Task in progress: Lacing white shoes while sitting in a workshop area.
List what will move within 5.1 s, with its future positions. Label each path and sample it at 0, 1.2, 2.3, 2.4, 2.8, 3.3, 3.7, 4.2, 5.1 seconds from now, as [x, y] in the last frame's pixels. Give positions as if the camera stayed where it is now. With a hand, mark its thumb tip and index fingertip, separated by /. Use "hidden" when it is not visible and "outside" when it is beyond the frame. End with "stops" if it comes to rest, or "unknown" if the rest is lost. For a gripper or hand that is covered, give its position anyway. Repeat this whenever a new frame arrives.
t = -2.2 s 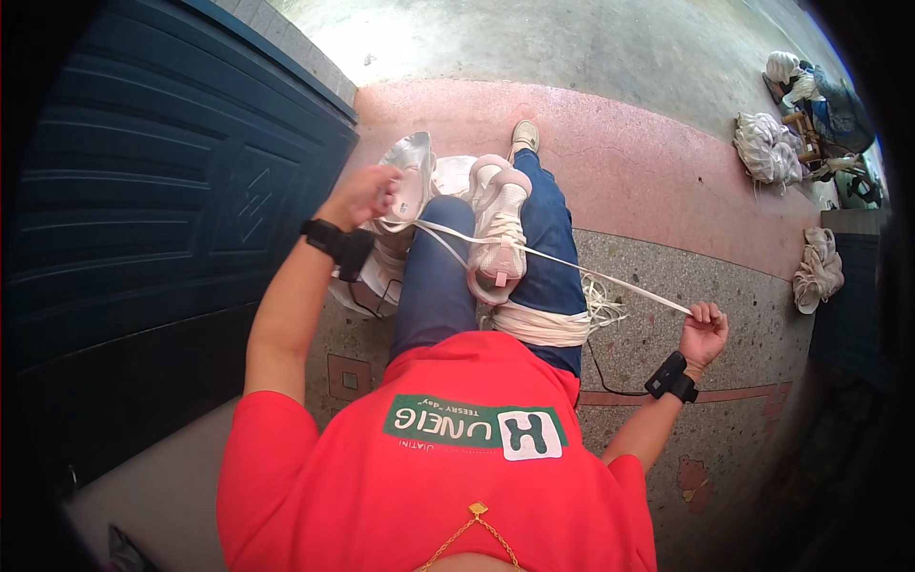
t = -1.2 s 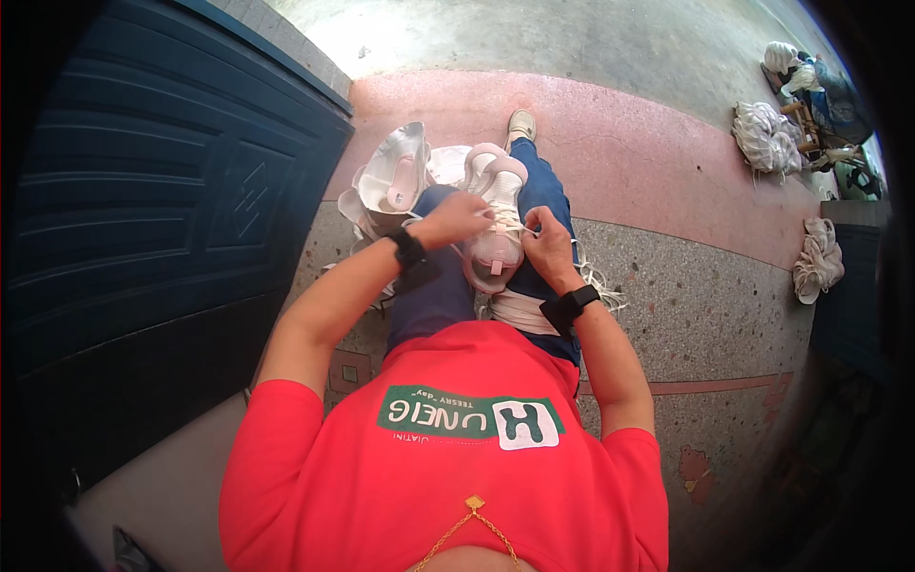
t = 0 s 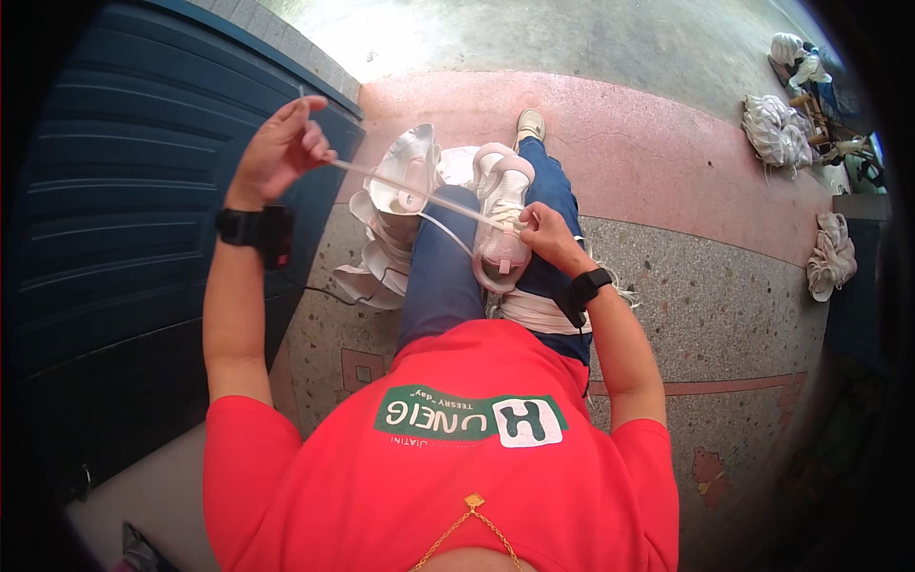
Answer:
left hand: [308, 107]/[331, 107] [458, 228]/[450, 229] [476, 222]/[473, 222] [476, 222]/[473, 223] [485, 229]/[479, 231] [485, 246]/[476, 241] [481, 242]/[476, 237] [477, 234]/[479, 224] [476, 218]/[477, 216]
right hand: [519, 232]/[522, 222] [546, 258]/[552, 260] [543, 264]/[542, 260] [545, 265]/[544, 262] [547, 263]/[548, 264] [545, 261]/[547, 260] [539, 235]/[540, 238] [528, 244]/[532, 243] [548, 220]/[544, 220]

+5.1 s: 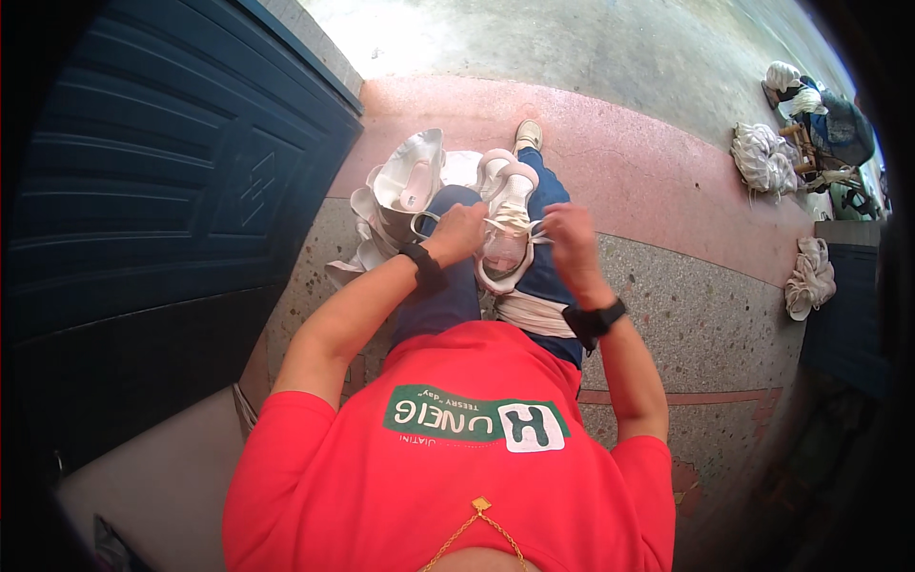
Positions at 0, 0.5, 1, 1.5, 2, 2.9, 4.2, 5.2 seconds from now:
white shoelace: [510, 222] [508, 224] [506, 219] [518, 229] [526, 211] [510, 226] [508, 223] [506, 212]
left hand: [480, 220]/[481, 218] [482, 224]/[481, 225] [479, 222]/[477, 224] [486, 218]/[487, 213] [510, 177]/[517, 184] [470, 239]/[465, 244] [475, 244]/[468, 244] [520, 182]/[518, 183]
right hand: [555, 225]/[551, 225] [554, 221]/[545, 227] [492, 238]/[492, 239] [702, 252]/[694, 265] [679, 179]/[663, 172] [540, 256]/[540, 256] [532, 253]/[540, 251] [541, 180]/[544, 167]

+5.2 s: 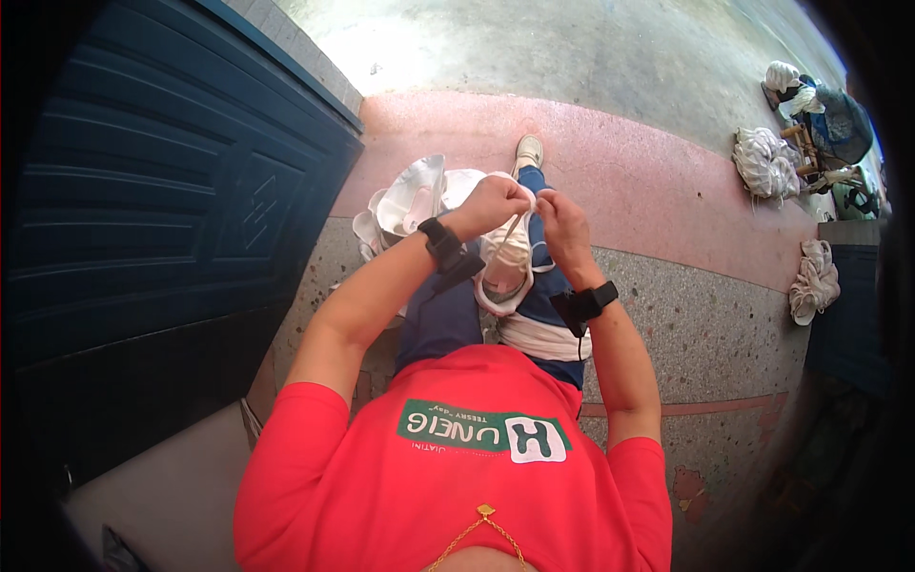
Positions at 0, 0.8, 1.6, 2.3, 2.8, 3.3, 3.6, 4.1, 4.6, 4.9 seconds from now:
white and pink shoe upper: [412, 197] [414, 200] [453, 232] [515, 254] [499, 245] [503, 241] [504, 242] [508, 257] [507, 252] [505, 244]
left hand: [526, 208]/[524, 208] [397, 176]/[390, 179] [397, 237]/[406, 243] [478, 311]/[492, 292] [471, 311]/[477, 301] [482, 283]/[470, 268] [477, 265]/[469, 259] [486, 275]/[482, 271] [507, 292]/[508, 286] [515, 306]/[517, 300]
right hand: [547, 206]/[550, 192] [579, 263]/[577, 265] [442, 261]/[435, 248] [561, 258]/[549, 252] [532, 282]/[503, 288] [518, 268]/[534, 260] [518, 278]/[532, 271] [551, 278]/[554, 272] [536, 326]/[539, 323] [539, 316]/[541, 315]

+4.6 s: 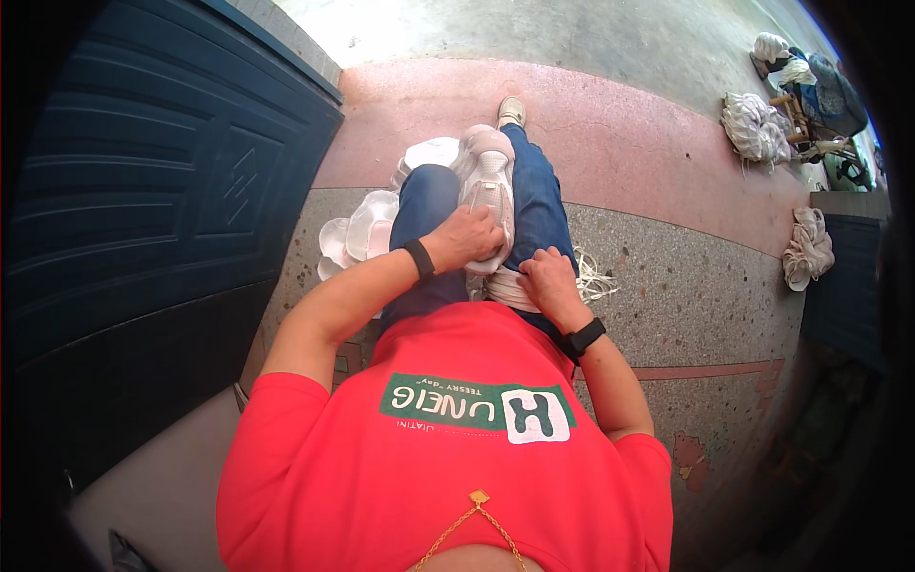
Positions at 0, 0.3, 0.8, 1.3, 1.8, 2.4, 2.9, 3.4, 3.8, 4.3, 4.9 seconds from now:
white shoelace: hidden [514, 267] [530, 205] [509, 192] [512, 186] [508, 188] [504, 188] [502, 179] [489, 182] [494, 182] [513, 189]
left hand: [491, 246]/[491, 240] [499, 259]/[501, 253] [455, 203]/[458, 215] [511, 200]/[506, 205] [494, 193]/[487, 186] [497, 192]/[489, 189] [496, 192]/[489, 181] [488, 184]/[495, 172] [272, 149]/[271, 133] [243, 139]/[238, 130] [507, 196]/[507, 198]
right hand: [523, 280]/[526, 277] [524, 268]/[527, 267] [611, 218]/[615, 218] [520, 197]/[515, 198] [514, 189]/[513, 193] [515, 193]/[517, 193] [511, 188]/[511, 186] [505, 187]/[505, 174] [662, 228]/[655, 227] [762, 249]/[762, 237] [526, 203]/[525, 207]

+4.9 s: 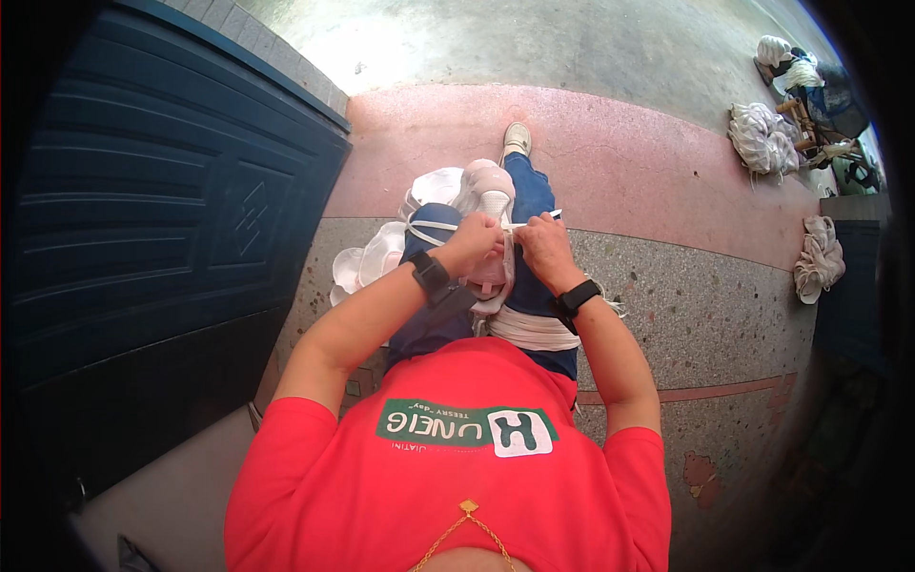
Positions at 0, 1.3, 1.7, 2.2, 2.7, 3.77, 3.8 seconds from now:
left hand: [503, 234]/[503, 236] [469, 223]/[465, 225] [466, 230]/[466, 229] [477, 239]/[470, 235] [467, 238]/[469, 228] [473, 261]/[480, 246] [474, 264]/[483, 249]
right hand: [523, 241]/[522, 244] [511, 244]/[512, 237] [510, 243]/[511, 239] [506, 245]/[505, 240] [482, 267]/[479, 257] [489, 269]/[492, 265] [491, 270]/[494, 265]

